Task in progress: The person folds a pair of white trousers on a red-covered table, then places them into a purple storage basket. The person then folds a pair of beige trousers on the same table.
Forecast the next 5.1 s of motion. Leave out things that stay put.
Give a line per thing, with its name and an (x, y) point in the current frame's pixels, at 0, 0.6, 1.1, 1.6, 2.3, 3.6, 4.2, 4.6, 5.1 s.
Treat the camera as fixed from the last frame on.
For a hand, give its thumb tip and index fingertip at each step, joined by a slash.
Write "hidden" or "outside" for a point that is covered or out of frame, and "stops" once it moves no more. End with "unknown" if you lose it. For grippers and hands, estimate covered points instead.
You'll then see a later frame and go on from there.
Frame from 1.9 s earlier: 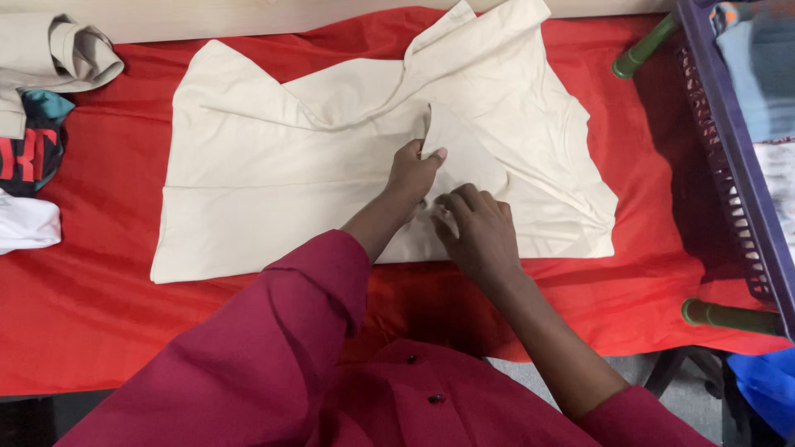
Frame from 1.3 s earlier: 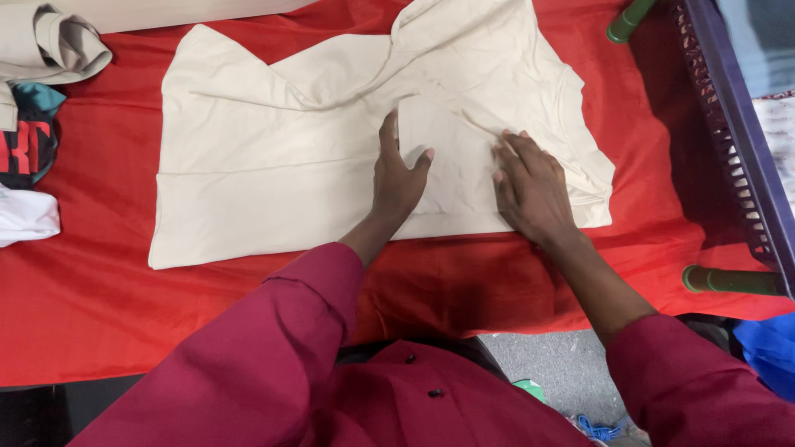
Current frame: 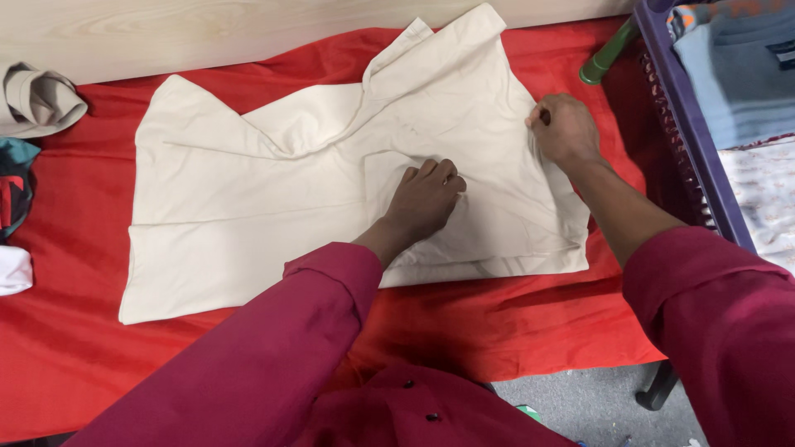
cream-white garment with grey print: (360, 192) (359, 204) (360, 186) (361, 196) (346, 189) (350, 205) (334, 193) (330, 200) (329, 233)
left hand: (454, 200)/(459, 193) (455, 205)/(459, 189) (484, 144)/(484, 93) (450, 185)/(436, 139) (270, 259)/(257, 226) (217, 161)/(237, 143) (170, 120)/(162, 119) (150, 147)/(145, 136) (129, 237)/(138, 227)
right hand: (533, 123)/(538, 123) (527, 106)/(542, 110) (502, 168)/(529, 135) (507, 188)/(533, 153) (508, 219)/(536, 189) (392, 102)/(365, 89) (431, 81)/(435, 49) (474, 27)/(488, 3) (430, 241)/(422, 206)

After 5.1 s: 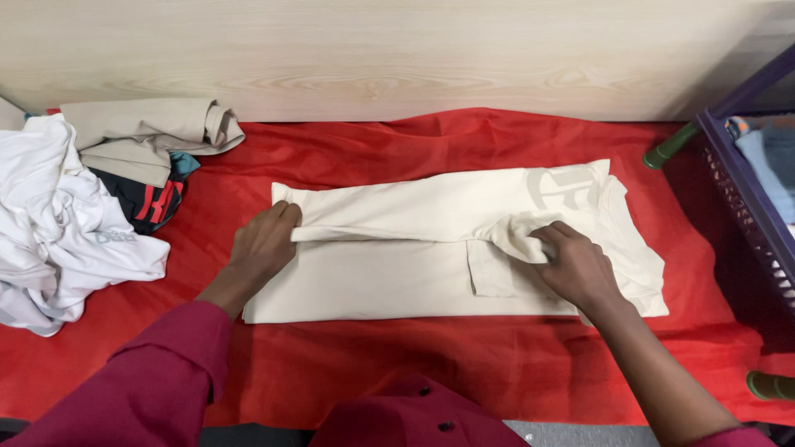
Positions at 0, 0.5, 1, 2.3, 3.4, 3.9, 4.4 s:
cream-white garment with grey print: (453, 246) (441, 255) (446, 258) (444, 245) (432, 246) (431, 258) (435, 259)
left hand: (283, 230)/(292, 223) (267, 264)/(273, 252) (289, 234)/(258, 218) (265, 188)/(253, 185) (249, 203)/(241, 222) (247, 230)/(234, 243) (254, 268)/(245, 248)
right hand: (540, 261)/(533, 233) (591, 260)/(593, 234) (586, 232)/(591, 234) (610, 174)/(606, 179) (607, 232)/(621, 235) (582, 273)/(595, 268) (563, 285)/(585, 288)

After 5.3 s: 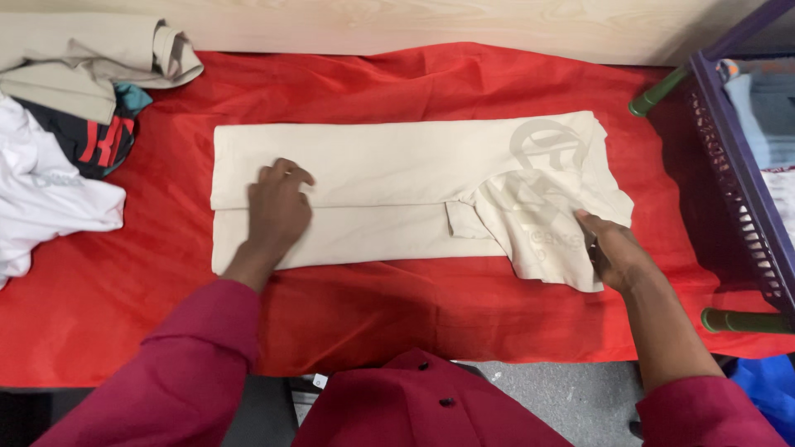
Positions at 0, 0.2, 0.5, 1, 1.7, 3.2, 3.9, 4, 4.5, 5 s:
left hand: (293, 197)/(309, 186) (440, 217)/(454, 214) (516, 228)/(508, 252) (509, 233)/(481, 204) (510, 292)/(508, 290) (473, 141)/(463, 155) (452, 159)/(440, 163) (456, 153)/(445, 152) (447, 163)/(432, 171) (471, 147)/(488, 127)
right hand: (579, 214)/(570, 226) (573, 218)/(569, 223) (587, 200)/(571, 205) (578, 230)/(571, 228) (577, 237)/(584, 235) (583, 186)/(585, 174) (548, 160)/(559, 172) (545, 158)/(559, 169) (550, 161)/(553, 167) (555, 154)/(559, 161)

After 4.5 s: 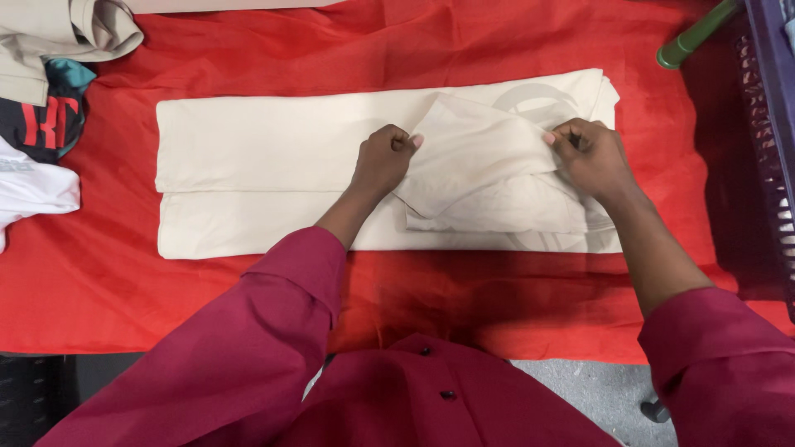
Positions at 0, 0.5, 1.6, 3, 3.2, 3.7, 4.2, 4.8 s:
cream-white garment with grey print: (391, 169) (390, 171) (393, 180) (393, 180) (383, 178) (386, 191) (377, 204) (394, 198)
left hand: (419, 138)/(406, 146) (446, 118)/(468, 92) (487, 233)/(495, 190) (450, 189)/(451, 152) (425, 197)/(421, 157) (324, 206)/(321, 185) (169, 193)/(142, 194) (188, 191)/(191, 187)
right hand: (545, 135)/(551, 141) (554, 125)/(559, 133) (546, 130)/(552, 122) (529, 164)/(552, 128) (513, 168)/(540, 127) (422, 213)/(442, 162) (369, 194)/(379, 163) (339, 196)/(345, 169)

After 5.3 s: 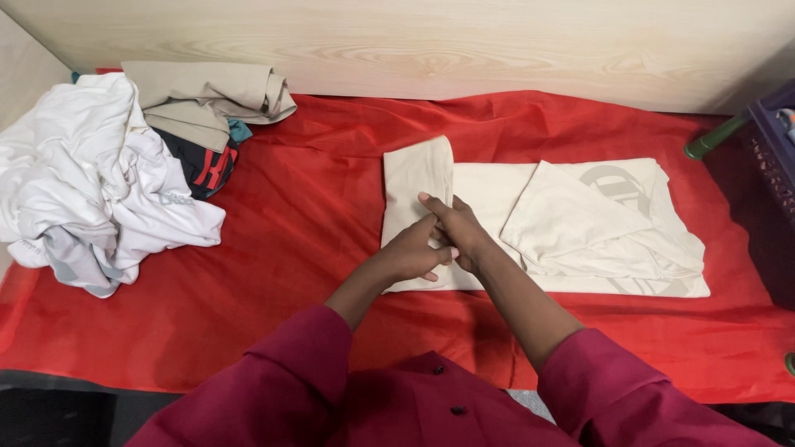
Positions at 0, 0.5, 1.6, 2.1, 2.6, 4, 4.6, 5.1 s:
cream-white garment with grey print: (540, 226) (534, 220) (510, 209) (515, 209) (513, 210) (517, 213) (524, 224) (531, 223)
left hand: (452, 248)/(448, 225) (409, 232)/(408, 213) (413, 224)/(400, 199) (411, 223)/(401, 198) (412, 183)/(401, 161) (413, 181)/(403, 158) (408, 209)/(392, 187) (408, 198)/(395, 191)
right hand: (422, 196)/(428, 207) (444, 207)/(444, 208) (429, 265)/(444, 220) (416, 232)/(423, 200) (420, 236)/(424, 203) (415, 245)/(426, 205) (425, 253)/(429, 218) (443, 220)/(441, 201)

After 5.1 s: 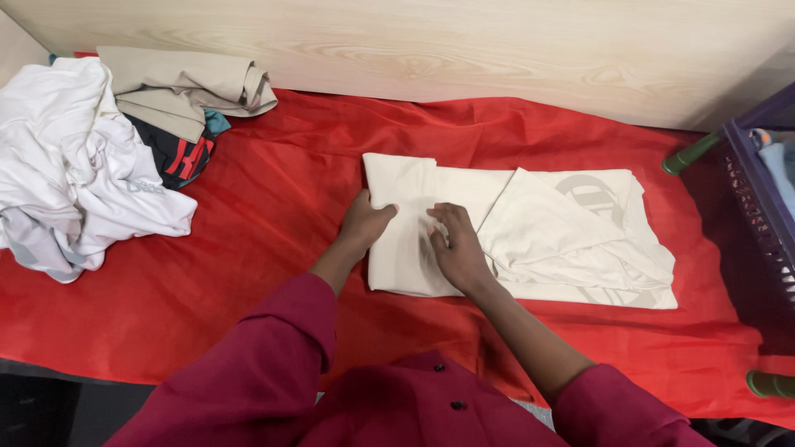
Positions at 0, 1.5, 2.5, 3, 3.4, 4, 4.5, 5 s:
cream-white garment with grey print: (517, 233) (552, 224) (553, 227) (555, 226) (554, 226) (551, 224) (557, 228) (584, 228)
left hand: (396, 205)/(384, 197) (515, 242)/(510, 214) (517, 238)/(513, 212) (511, 218)/(504, 194) (500, 197)/(475, 167) (496, 205)/(474, 181) (492, 217)/(477, 220) (477, 172)/(506, 198)
right hand: (429, 228)/(428, 209) (547, 203)/(545, 204) (533, 230)/(544, 205) (523, 231)/(529, 207) (523, 229)/(530, 206) (521, 227)/(526, 203) (524, 228)/(526, 206) (506, 217)/(522, 185)

